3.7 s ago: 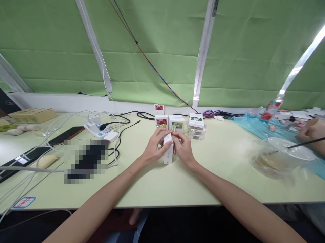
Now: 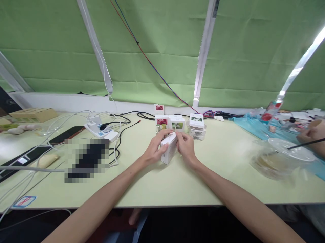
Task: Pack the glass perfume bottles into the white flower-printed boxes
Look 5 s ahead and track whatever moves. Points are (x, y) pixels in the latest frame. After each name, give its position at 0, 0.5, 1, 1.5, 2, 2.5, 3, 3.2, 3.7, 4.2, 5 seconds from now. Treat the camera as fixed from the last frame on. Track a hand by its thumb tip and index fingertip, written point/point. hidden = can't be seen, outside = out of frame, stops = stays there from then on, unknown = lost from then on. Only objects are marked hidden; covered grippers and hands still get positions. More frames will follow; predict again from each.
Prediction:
white box with yellow flower print: (169, 148) (171, 146) (170, 145) (170, 146) (170, 146) (170, 146) (169, 146) (169, 146) (166, 146) (161, 146) (156, 143)
left hand: (169, 144)/(174, 134) (167, 140)/(171, 134) (165, 137)/(170, 134) (170, 139)/(175, 135) (172, 141)/(177, 135) (172, 141)/(177, 135) (172, 141)/(177, 135) (171, 141)/(176, 135) (169, 139)/(173, 135) (165, 138)/(165, 139) (156, 135)/(157, 135)
right hand: (176, 131)/(175, 141) (179, 129)/(179, 140) (178, 130)/(177, 138) (178, 132)/(175, 137) (178, 132)/(174, 137) (178, 132)/(175, 137) (177, 132)/(175, 138) (177, 131)/(174, 139) (173, 132)/(171, 139) (166, 137)/(161, 137) (162, 142)/(157, 138)

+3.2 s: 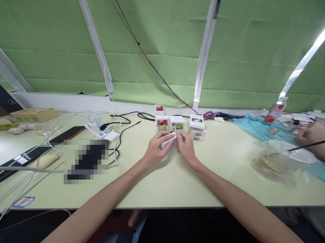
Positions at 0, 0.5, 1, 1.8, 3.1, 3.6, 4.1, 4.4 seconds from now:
white box with yellow flower print: (169, 146) (166, 147) (162, 146) (156, 143) (151, 134) (150, 133) (138, 127) (137, 127)
left hand: (172, 141)/(176, 136) (170, 140)/(173, 136) (165, 139)/(165, 139) (157, 135)/(157, 136) (151, 128)/(150, 127) (152, 134)/(150, 127) (149, 130)/(146, 125) (146, 128)/(144, 122)
right hand: (177, 132)/(175, 140) (174, 133)/(171, 140) (166, 138)/(161, 138) (162, 142)/(157, 139) (161, 146)/(156, 151) (161, 146)/(156, 152) (157, 152)/(154, 147) (158, 128)/(154, 125)

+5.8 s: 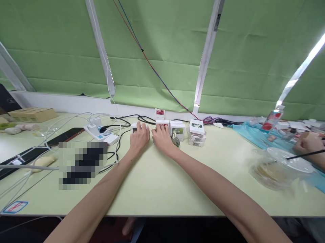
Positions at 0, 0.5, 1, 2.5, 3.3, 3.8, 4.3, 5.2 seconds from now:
white box with yellow flower print: (138, 129) (142, 132) (143, 133) (159, 129) (163, 128) stops
glass perfume bottle with silver sprayer: hidden hidden hidden (157, 141) (157, 141) (159, 143) (162, 146) (164, 147)
left hand: (149, 128)/(145, 127) (136, 126)/(133, 121) (138, 127)/(136, 123) (153, 137)/(153, 124) (153, 137)/(156, 125) (154, 138)/(157, 133) (157, 145)/(160, 138) (159, 148)/(163, 141)
right hand: (156, 134)/(155, 132) (154, 140)/(155, 135) (157, 144)/(154, 137) (158, 145)/(153, 141) (158, 144)/(153, 140) (163, 142)/(159, 133) (179, 138)/(177, 135) (175, 138)/(172, 136)

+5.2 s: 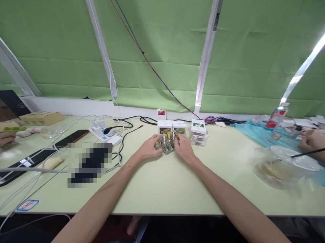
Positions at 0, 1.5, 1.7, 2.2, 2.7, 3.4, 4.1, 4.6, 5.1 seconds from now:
glass perfume bottle with gold sprayer: (170, 142) (170, 140) (169, 140) (168, 138) (166, 138) (165, 138) stops
round glass perfume bottle: (177, 141) (174, 142) (173, 142) (173, 141) (172, 141) (172, 142) (172, 143) (171, 143) (168, 140)
left hand: (161, 148)/(164, 141) (161, 151)/(164, 136) (161, 151)/(164, 136) (165, 152)/(164, 134) (166, 152)/(162, 134) (166, 151)/(159, 136) (166, 151)/(161, 136) (165, 150)/(161, 135) (166, 148)/(160, 132)
right hand: (176, 138)/(173, 136) (173, 137)/(171, 135) (172, 137)/(171, 134) (169, 140)/(170, 135) (168, 140)/(168, 135) (166, 142)/(168, 135) (164, 144)/(170, 143) (164, 145)/(169, 141) (175, 134)/(175, 134)

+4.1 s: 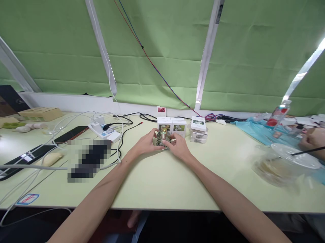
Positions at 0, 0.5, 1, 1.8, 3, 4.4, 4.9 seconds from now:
white box with green and white flower print: (199, 124) (199, 124) (199, 124) (198, 123) (198, 126) (179, 132) (164, 153)
left hand: (165, 148)/(160, 133) (165, 147)/(160, 132) (165, 145)/(160, 129) (168, 140)/(164, 143) (171, 143)/(168, 147) (155, 129)/(157, 137) (158, 132)/(158, 139)
right hand: (163, 141)/(169, 140) (163, 142)/(168, 138) (175, 130)/(174, 131) (191, 125)/(198, 120) (197, 122)/(200, 119) (190, 123)/(189, 120) (173, 139)/(170, 138)

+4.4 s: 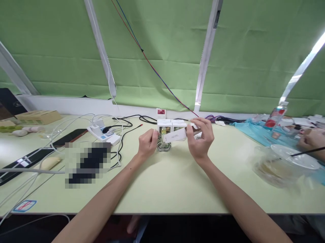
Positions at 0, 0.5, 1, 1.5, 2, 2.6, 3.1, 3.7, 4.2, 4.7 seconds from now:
white box with green and white flower print: (180, 134) (166, 155) (162, 160) (160, 162) (159, 163) (161, 163) stops
glass perfume bottle with silver sprayer: (164, 146) (164, 146) (164, 146) (164, 146) (164, 146) (164, 146) (167, 143) (168, 144) (173, 142) (177, 142)
left hand: (155, 132)/(158, 139) (159, 134)/(159, 142) (162, 136)/(161, 145) (161, 135)/(163, 143) (158, 132)/(160, 140) (160, 132)/(157, 141) (162, 133)/(159, 142) (165, 135)/(169, 141) (170, 140)/(168, 146) (179, 159)/(176, 151)
right hand: (191, 125)/(190, 123) (174, 141)/(171, 141) (175, 148)/(170, 145) (175, 157)/(168, 153) (170, 155)/(167, 156) (174, 140)/(172, 138) (172, 144)/(170, 135) (171, 144)/(172, 129) (174, 144)/(173, 132) (178, 144)/(175, 133)

